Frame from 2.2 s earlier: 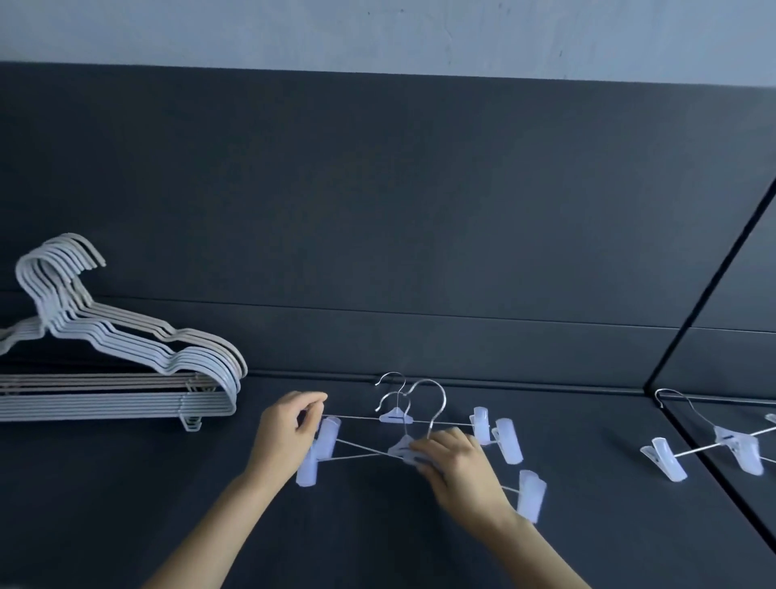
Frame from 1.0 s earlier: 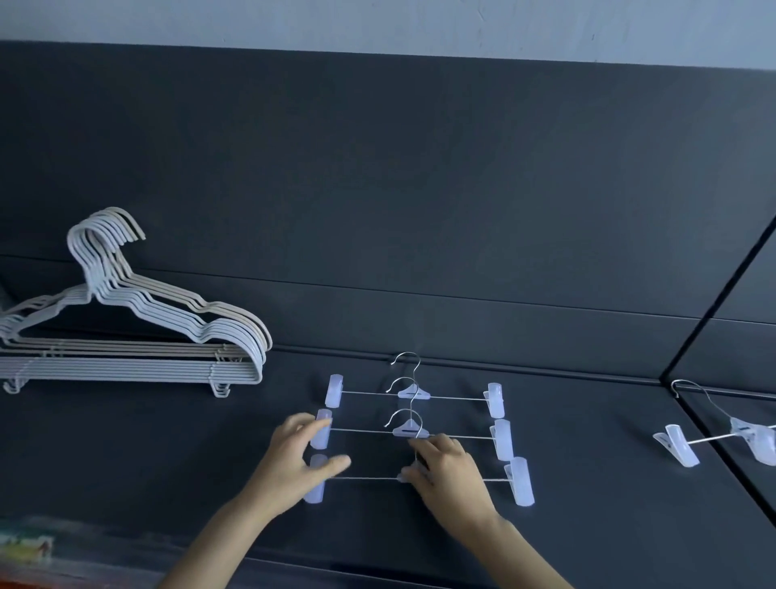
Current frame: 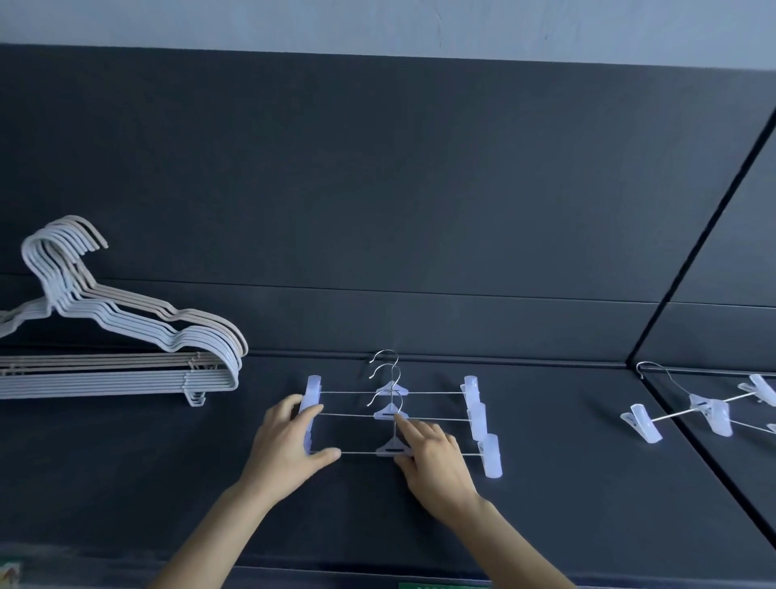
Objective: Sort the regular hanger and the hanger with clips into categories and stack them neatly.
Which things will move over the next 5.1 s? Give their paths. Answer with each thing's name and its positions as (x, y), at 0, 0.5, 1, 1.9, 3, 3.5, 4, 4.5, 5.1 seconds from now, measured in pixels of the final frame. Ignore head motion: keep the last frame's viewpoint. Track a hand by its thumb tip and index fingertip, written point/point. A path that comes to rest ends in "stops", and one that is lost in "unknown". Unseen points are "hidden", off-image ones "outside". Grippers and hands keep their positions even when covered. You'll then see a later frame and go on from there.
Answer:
clip hanger with translucent clips: (703, 404) (703, 404) (703, 404) (717, 405) outside outside outside outside outside
left hand: (345, 447)/(323, 397) (502, 430)/(490, 399) (736, 466)/(709, 435) (725, 417)/(702, 418) (768, 403)/outside outside outside outside (761, 427)/outside
right hand: (400, 444)/(392, 406) (612, 465)/(610, 428) outside outside outside outside outside outside outside

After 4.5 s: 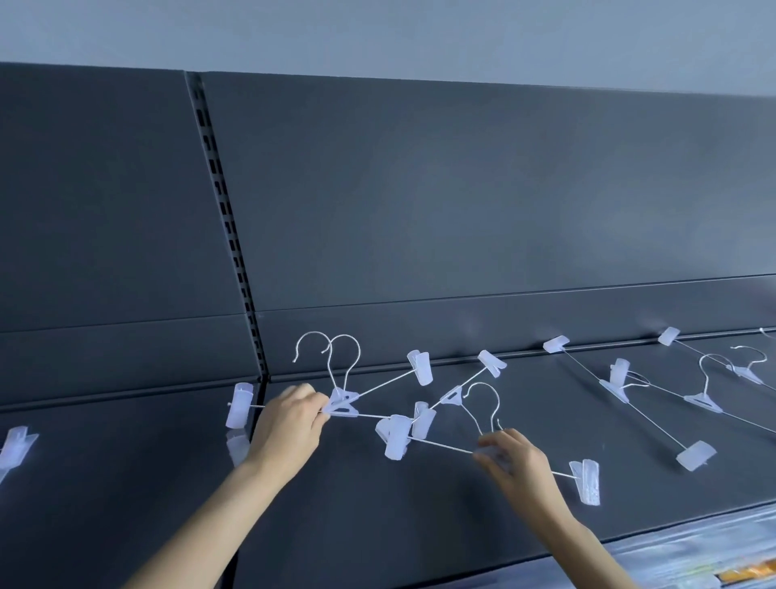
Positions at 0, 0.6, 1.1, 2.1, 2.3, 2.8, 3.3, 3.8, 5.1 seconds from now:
clip hanger with translucent clips: (339, 398) (326, 419) (345, 438) (111, 498) outside outside outside outside outside
clip hanger with translucent clips: (342, 410) (331, 431) (346, 450) (115, 513) outside outside outside outside outside
clip hanger with translucent clips: (491, 454) (471, 430) (487, 405) (323, 466) (226, 491) outside outside outside outside
left hand: (319, 424)/(315, 428) (311, 431)/(305, 446) (324, 444)/(316, 456) (74, 525)/(58, 548) outside outside outside outside outside
right hand: (474, 454)/(473, 449) (471, 428)/(460, 416) (485, 408)/(470, 403) (321, 480)/(312, 461) (224, 502)/(216, 486) outside outside outside outside

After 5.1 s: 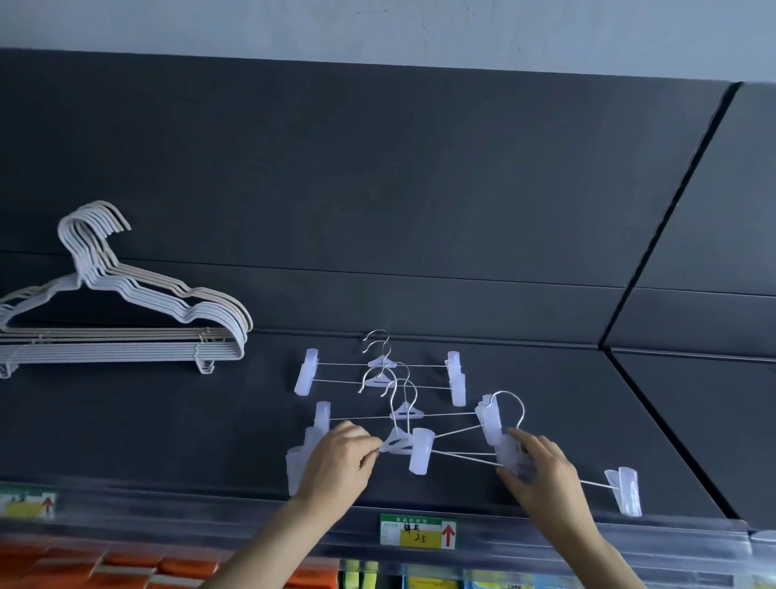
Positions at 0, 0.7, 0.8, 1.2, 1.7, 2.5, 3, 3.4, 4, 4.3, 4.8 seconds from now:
clip hanger with translucent clips: (406, 412) (406, 412) (406, 412) (406, 412) (406, 412) (406, 412) (407, 405) (383, 394) (380, 395) (380, 397) (383, 409)
clip hanger with translucent clips: (398, 440) (390, 439) (388, 435) (408, 441) (407, 436) (391, 426) (393, 426) (377, 439) stops
clip hanger with translucent clips: (401, 448) (404, 454) (400, 453) (402, 455) (401, 460) (392, 470) stops
clip hanger with translucent clips: (519, 461) (572, 406) (590, 399) (561, 372) stops
left hand: (372, 472)/(383, 464) (377, 438)/(383, 433) (373, 435)/(378, 434) (389, 437)/(392, 441) (389, 442)/(395, 430) (373, 460)/(379, 442) (308, 424)/(312, 423) (291, 432)/(296, 431) (302, 392)/(298, 364) (306, 392)/(306, 377) (299, 376)/(301, 374)
right hand: (501, 470)/(504, 431) (554, 407)/(562, 386) (574, 402)/(574, 394) (555, 376)/(552, 361) (505, 428)/(504, 429) (490, 471)/(499, 491) (499, 416)/(486, 397) (482, 411)/(468, 394) (472, 420)/(464, 393) (472, 420)/(460, 401) (479, 425)/(466, 411)

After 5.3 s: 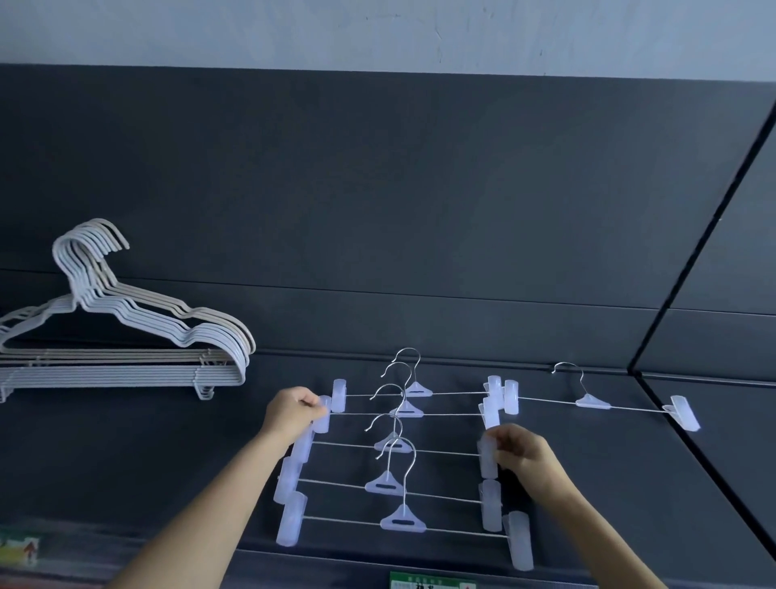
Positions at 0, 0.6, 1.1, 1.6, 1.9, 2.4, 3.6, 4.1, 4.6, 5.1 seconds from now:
clip hanger with translucent clips: (417, 390) (418, 389) (395, 388) stops
clip hanger with translucent clips: (384, 483) (384, 483) (384, 483) (384, 483) (384, 483) (392, 489) (397, 491) (398, 487) (394, 480) (400, 479)
left hand: (321, 408)/(322, 409) (321, 412)/(321, 413) (319, 409)/(321, 407) (313, 406)/(315, 409) (301, 408)/(302, 402) (308, 456)/(287, 463) (314, 501)/(299, 463) (301, 474)/(293, 484) (298, 471)/(292, 471) (304, 470)/(298, 472)
right hand: (499, 457)/(483, 442) (506, 384)/(498, 389) (484, 376)/(472, 380) (490, 381)/(479, 387) (498, 407)/(491, 413) (501, 505)/(511, 524) (530, 525)/(543, 551) (533, 537)/(542, 553) (533, 531)/(541, 569) (527, 530)/(531, 551)

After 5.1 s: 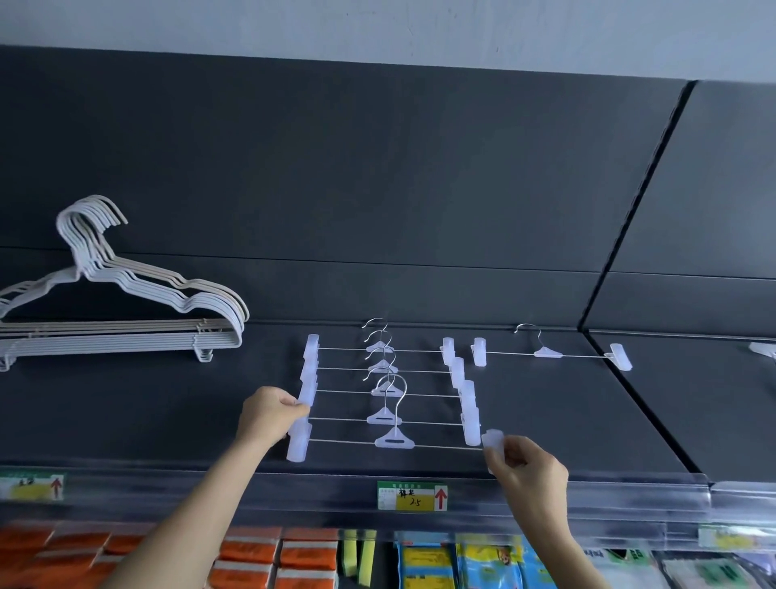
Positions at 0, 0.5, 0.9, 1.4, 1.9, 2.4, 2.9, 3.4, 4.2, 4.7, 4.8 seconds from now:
clip hanger with translucent clips: (394, 438) (384, 441) (382, 436) (381, 441) stops
clip hanger with translucent clips: hidden hidden hidden outside outside outside (772, 394) outside outside outside outside
left hand: (301, 411)/(296, 413) (312, 424)/(292, 435) (309, 432)/(306, 425) (315, 426)/(298, 398) (515, 397)/(503, 371) outside/(754, 389) outside outside outside outside outside
right hand: (488, 440)/(491, 455) (477, 440)/(489, 476) (472, 434)/(476, 457) (475, 441)/(480, 448) (634, 441)/(637, 423) outside outside outside outside outside outside

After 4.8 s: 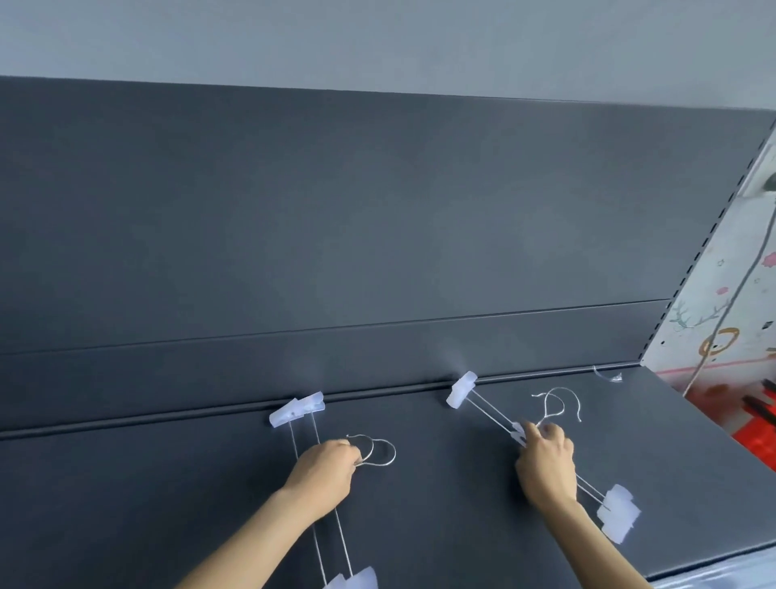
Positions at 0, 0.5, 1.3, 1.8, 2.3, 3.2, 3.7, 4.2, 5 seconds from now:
clip hanger with translucent clips: (304, 480) (207, 527) outside outside outside outside outside outside outside
clip hanger with translucent clips: (327, 474) (240, 515) outside outside outside outside outside outside outside
clip hanger with translucent clips: (527, 441) (418, 479) (90, 540) (68, 518) (90, 511) stops
clip hanger with translucent clips: (533, 436) (425, 474) (116, 527) (97, 507) (96, 517) stops
left hand: (346, 453)/(349, 461) (256, 488)/(259, 496) outside outside outside outside outside outside outside
right hand: (537, 457)/(525, 425) (441, 488)/(415, 458) (111, 562)/(71, 511) (32, 576)/(17, 517) outside outside outside outside outside

